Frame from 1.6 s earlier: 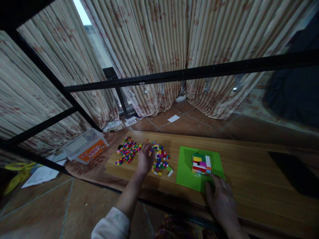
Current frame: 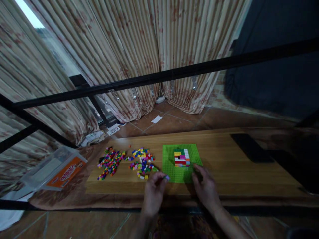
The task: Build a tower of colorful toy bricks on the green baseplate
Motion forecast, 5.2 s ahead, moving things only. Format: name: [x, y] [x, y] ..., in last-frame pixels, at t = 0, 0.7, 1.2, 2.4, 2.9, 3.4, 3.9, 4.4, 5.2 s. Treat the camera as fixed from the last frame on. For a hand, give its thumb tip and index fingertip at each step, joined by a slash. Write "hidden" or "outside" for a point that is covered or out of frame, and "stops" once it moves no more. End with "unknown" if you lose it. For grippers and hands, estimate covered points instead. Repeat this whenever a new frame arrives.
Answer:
small lilac brick: [167, 178] [197, 195] [205, 184] [188, 161] [188, 161] [189, 161] [188, 160] [188, 159] [190, 158]
small green brick: hidden [194, 197] [188, 193] hidden hidden hidden hidden hidden hidden
left hand: [167, 179]/[167, 178] [196, 201]/[194, 194] [191, 195]/[188, 191] [158, 169]/[160, 162] [182, 169]/[187, 160] [183, 171]/[188, 161] [183, 172]/[187, 161] [184, 172]/[188, 160] [174, 179]/[172, 166]
right hand: [194, 174]/[193, 166] [200, 202]/[196, 196] [207, 187]/[203, 183] [191, 163]/[188, 163] [190, 163]/[188, 162] [191, 164]/[187, 162] [190, 161]/[189, 162] [187, 159]/[189, 159] [198, 182]/[196, 174]

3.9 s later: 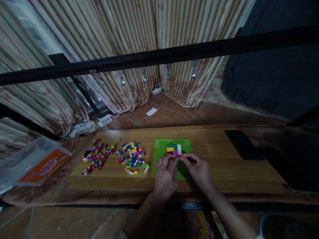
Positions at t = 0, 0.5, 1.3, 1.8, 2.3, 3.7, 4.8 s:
left hand: [175, 168]/[179, 157] [175, 169]/[180, 157] [164, 175]/[163, 162] [161, 178]/[161, 167] [142, 172]/[143, 165] [146, 163]/[147, 158] [173, 155]/[174, 153]
right hand: [182, 158]/[182, 158] [179, 156]/[181, 156] [188, 179]/[188, 170] [196, 176]/[193, 169] [197, 176]/[195, 169] [196, 175]/[193, 168] [196, 175]/[192, 167]

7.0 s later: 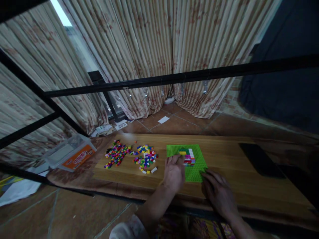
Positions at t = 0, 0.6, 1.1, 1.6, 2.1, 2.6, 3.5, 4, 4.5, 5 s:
left hand: [183, 167]/[186, 160] [151, 174]/[154, 171] [157, 173]/[160, 171] [152, 173]/[154, 172] [142, 165]/[144, 162] [142, 155]/[144, 154] [149, 164]/[151, 164] [150, 150]/[149, 152] [148, 152]/[148, 151] [150, 151]/[151, 151]

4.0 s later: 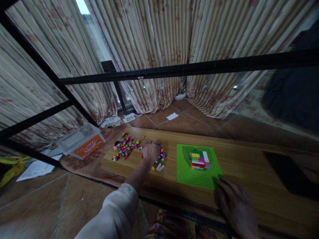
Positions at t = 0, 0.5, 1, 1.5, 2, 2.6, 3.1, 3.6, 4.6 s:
left hand: [158, 147]/[157, 148] [156, 149]/[157, 148] [159, 148]/[160, 148] [201, 162]/[201, 163] [203, 163]/[203, 164] [202, 167]/[204, 164] [184, 191]/[189, 186] [177, 187]/[181, 183] [175, 186]/[179, 184]

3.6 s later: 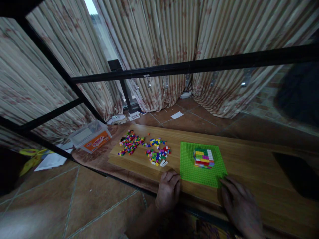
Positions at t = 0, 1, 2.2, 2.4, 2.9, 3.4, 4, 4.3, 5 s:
yellow brick: [157, 164] [157, 164] [162, 163] [178, 165] hidden hidden hidden hidden [206, 161]
left hand: [180, 183]/[184, 179] [178, 181]/[182, 179] [162, 165]/[163, 162] [178, 168]/[180, 165] [205, 163]/[212, 163] [205, 162]/[210, 161] [208, 162]/[210, 161] [208, 164]/[211, 164] [200, 170]/[206, 163]

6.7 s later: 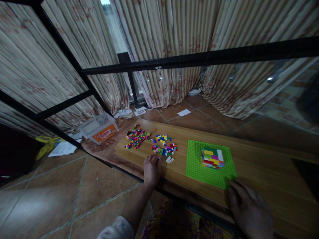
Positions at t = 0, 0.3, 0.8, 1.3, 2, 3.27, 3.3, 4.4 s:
small magenta brick: hidden hidden hidden hidden [173, 140] [211, 161] stops
left hand: [159, 160]/[161, 158] [163, 157]/[165, 154] [168, 144]/[169, 144] [170, 143]/[171, 145] [171, 140]/[174, 139] [211, 161]/[213, 162] [211, 161]/[213, 161] [202, 170]/[206, 160]

